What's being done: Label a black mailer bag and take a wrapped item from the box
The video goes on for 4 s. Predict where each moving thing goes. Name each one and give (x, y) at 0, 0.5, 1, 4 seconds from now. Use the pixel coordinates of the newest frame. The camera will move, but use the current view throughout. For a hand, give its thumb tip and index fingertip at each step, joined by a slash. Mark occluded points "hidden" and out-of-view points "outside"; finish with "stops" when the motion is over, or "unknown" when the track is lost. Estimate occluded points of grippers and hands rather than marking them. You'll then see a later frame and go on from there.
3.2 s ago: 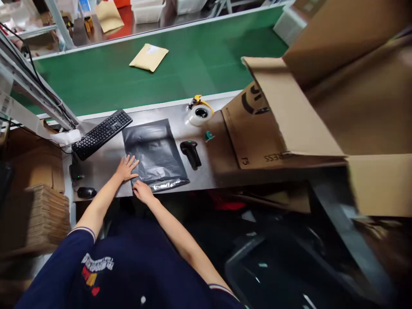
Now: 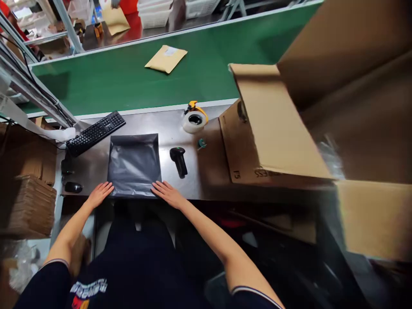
left hand: (102, 195)/(113, 189) (104, 191)/(109, 190) (113, 154)/(115, 158) (126, 162)/(121, 167)
right hand: (163, 194)/(150, 190) (163, 199)/(157, 198) (161, 157)/(160, 162) unknown

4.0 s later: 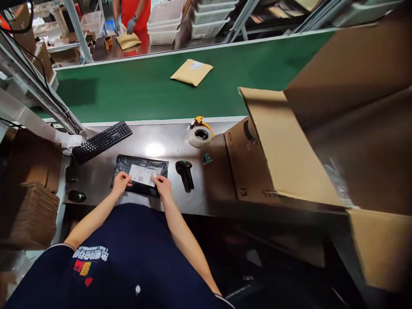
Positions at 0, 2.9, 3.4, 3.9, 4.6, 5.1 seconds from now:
rectangular bubble-wrapped item: hidden outside outside (373, 151) (272, 180) (358, 183)
left hand: (134, 173)/(128, 178) (325, 221)/(341, 216) (335, 232)/(367, 222) (334, 134)/(303, 133) (340, 161)/(285, 124) (380, 179)/(371, 174)

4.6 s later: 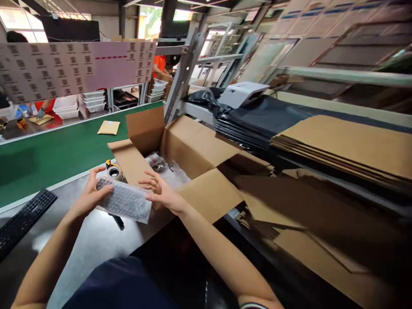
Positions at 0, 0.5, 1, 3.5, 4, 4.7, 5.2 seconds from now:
rectangular bubble-wrapped item: (125, 200) (177, 177) (177, 177) hidden hidden hidden hidden
left hand: (116, 185)/(107, 171) (164, 177)/(165, 174) (168, 191)/(169, 186) outside outside outside outside/(4, 284)
right hand: (140, 201)/(138, 179) (180, 163)/(176, 161) (162, 160)/(165, 159) unknown

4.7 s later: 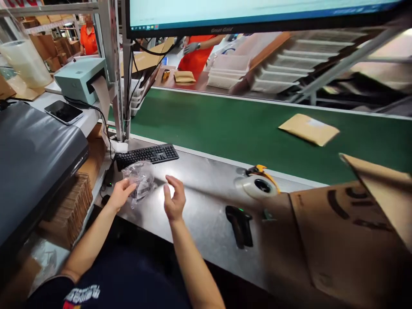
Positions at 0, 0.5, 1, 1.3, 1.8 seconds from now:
dark round item in clear plastic bag: (139, 181) (172, 210) (187, 211) (180, 211) (178, 203)
small white barcode slip: hidden hidden (187, 211) (200, 200) (229, 192)
left hand: (139, 184)/(139, 180) (174, 197)/(169, 200) (194, 199)/(182, 203) (187, 194)/(178, 200) (190, 195)/(179, 194)
right hand: (163, 186)/(163, 176) (189, 209)/(181, 216) (201, 210)/(199, 211) (211, 197)/(210, 198) (250, 186)/(245, 188)

